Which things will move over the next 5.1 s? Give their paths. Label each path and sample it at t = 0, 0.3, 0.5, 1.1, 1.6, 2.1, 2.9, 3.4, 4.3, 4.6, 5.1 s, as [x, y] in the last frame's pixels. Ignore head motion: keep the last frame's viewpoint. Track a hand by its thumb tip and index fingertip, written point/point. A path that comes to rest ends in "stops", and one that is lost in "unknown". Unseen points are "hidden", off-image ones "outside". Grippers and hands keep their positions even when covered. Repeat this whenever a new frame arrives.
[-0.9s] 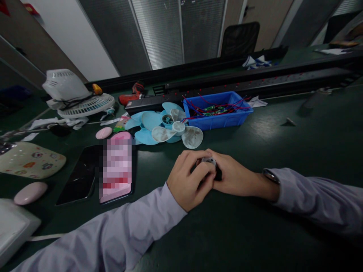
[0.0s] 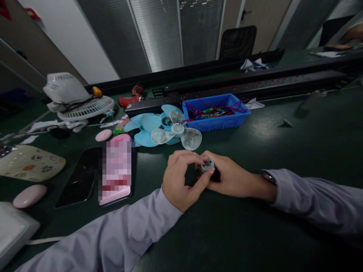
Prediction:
small grey cylindrical motor: [209, 168] [210, 168] [211, 169] [208, 169] [208, 169] [208, 169] [211, 169] [210, 168] [212, 168] [208, 167] [210, 177]
left hand: [208, 171]/[204, 163] [208, 167]/[196, 160] [211, 164]/[194, 159] [190, 172]/[179, 168] [191, 171]/[188, 166] [196, 165]/[189, 169] [204, 165]/[200, 170] [207, 165]/[206, 170] [206, 164]/[200, 166] [194, 163]/[188, 167] [192, 177]/[188, 173]

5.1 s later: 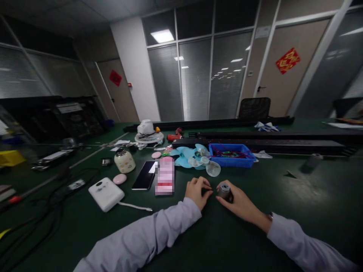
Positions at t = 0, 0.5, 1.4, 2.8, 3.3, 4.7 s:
left hand: [212, 192]/[210, 188] [154, 169]/[148, 163] [216, 200]/[214, 183] [223, 186]/[226, 182] [224, 185]/[228, 183] [226, 185]/[231, 182]

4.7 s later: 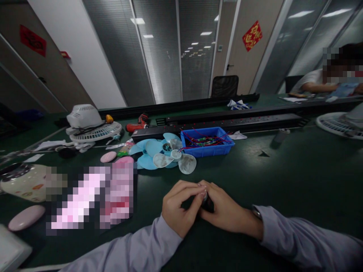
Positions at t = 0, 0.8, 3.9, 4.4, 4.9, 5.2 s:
small grey cylindrical motor: [206, 199] [204, 199] [198, 203] [201, 210] [198, 203] [202, 206]
left hand: [203, 194]/[209, 190] [203, 200]/[205, 197] unknown
right hand: [200, 206]/[196, 201] [198, 211]/[193, 199] [187, 219]/[190, 195] [193, 217]/[191, 204] [194, 217]/[188, 201] [195, 215]/[193, 204]

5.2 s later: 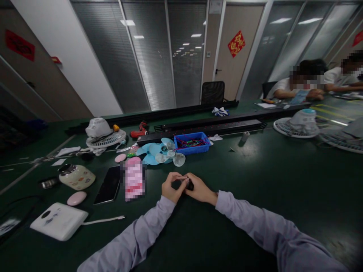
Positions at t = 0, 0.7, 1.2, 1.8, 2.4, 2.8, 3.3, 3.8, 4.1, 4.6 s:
left hand: [186, 180]/[181, 177] [185, 181]/[182, 179] [185, 180]/[182, 181] [139, 166]/[134, 159] [118, 176]/[109, 175] [134, 170]/[128, 161] [181, 192]/[180, 179] [175, 188]/[181, 180] [178, 187]/[179, 177] [180, 192]/[179, 176]
right hand: [185, 189]/[183, 183] [184, 190]/[183, 184] [185, 189]/[182, 184] [181, 190]/[180, 184] [182, 190]/[181, 184] [181, 189]/[180, 183] [184, 190]/[181, 184] [185, 190]/[182, 184] [184, 188]/[182, 180] [183, 182]/[183, 177]

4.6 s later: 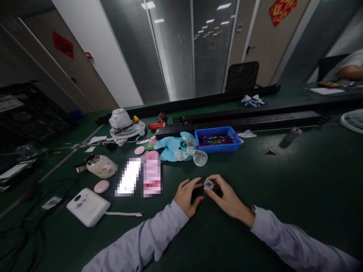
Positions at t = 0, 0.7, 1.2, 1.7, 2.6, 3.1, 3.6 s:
left hand: [202, 198]/[201, 179] [189, 182]/[189, 178] [213, 196]/[207, 177] [214, 196]/[206, 177] [261, 209]/[255, 206] outside unknown
right hand: [207, 188]/[207, 182] [208, 185]/[206, 185] [208, 184]/[206, 187] [217, 179]/[215, 181] [220, 181]/[218, 175] [222, 184]/[221, 178] [225, 194]/[223, 188]

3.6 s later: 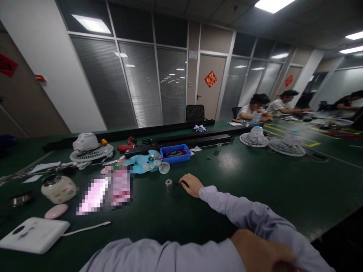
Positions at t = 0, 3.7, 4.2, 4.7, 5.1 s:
right hand: [179, 185]/[179, 182] [205, 198]/[204, 197] [176, 187]/[172, 182] [175, 177]/[172, 177] [170, 179]/[168, 179]

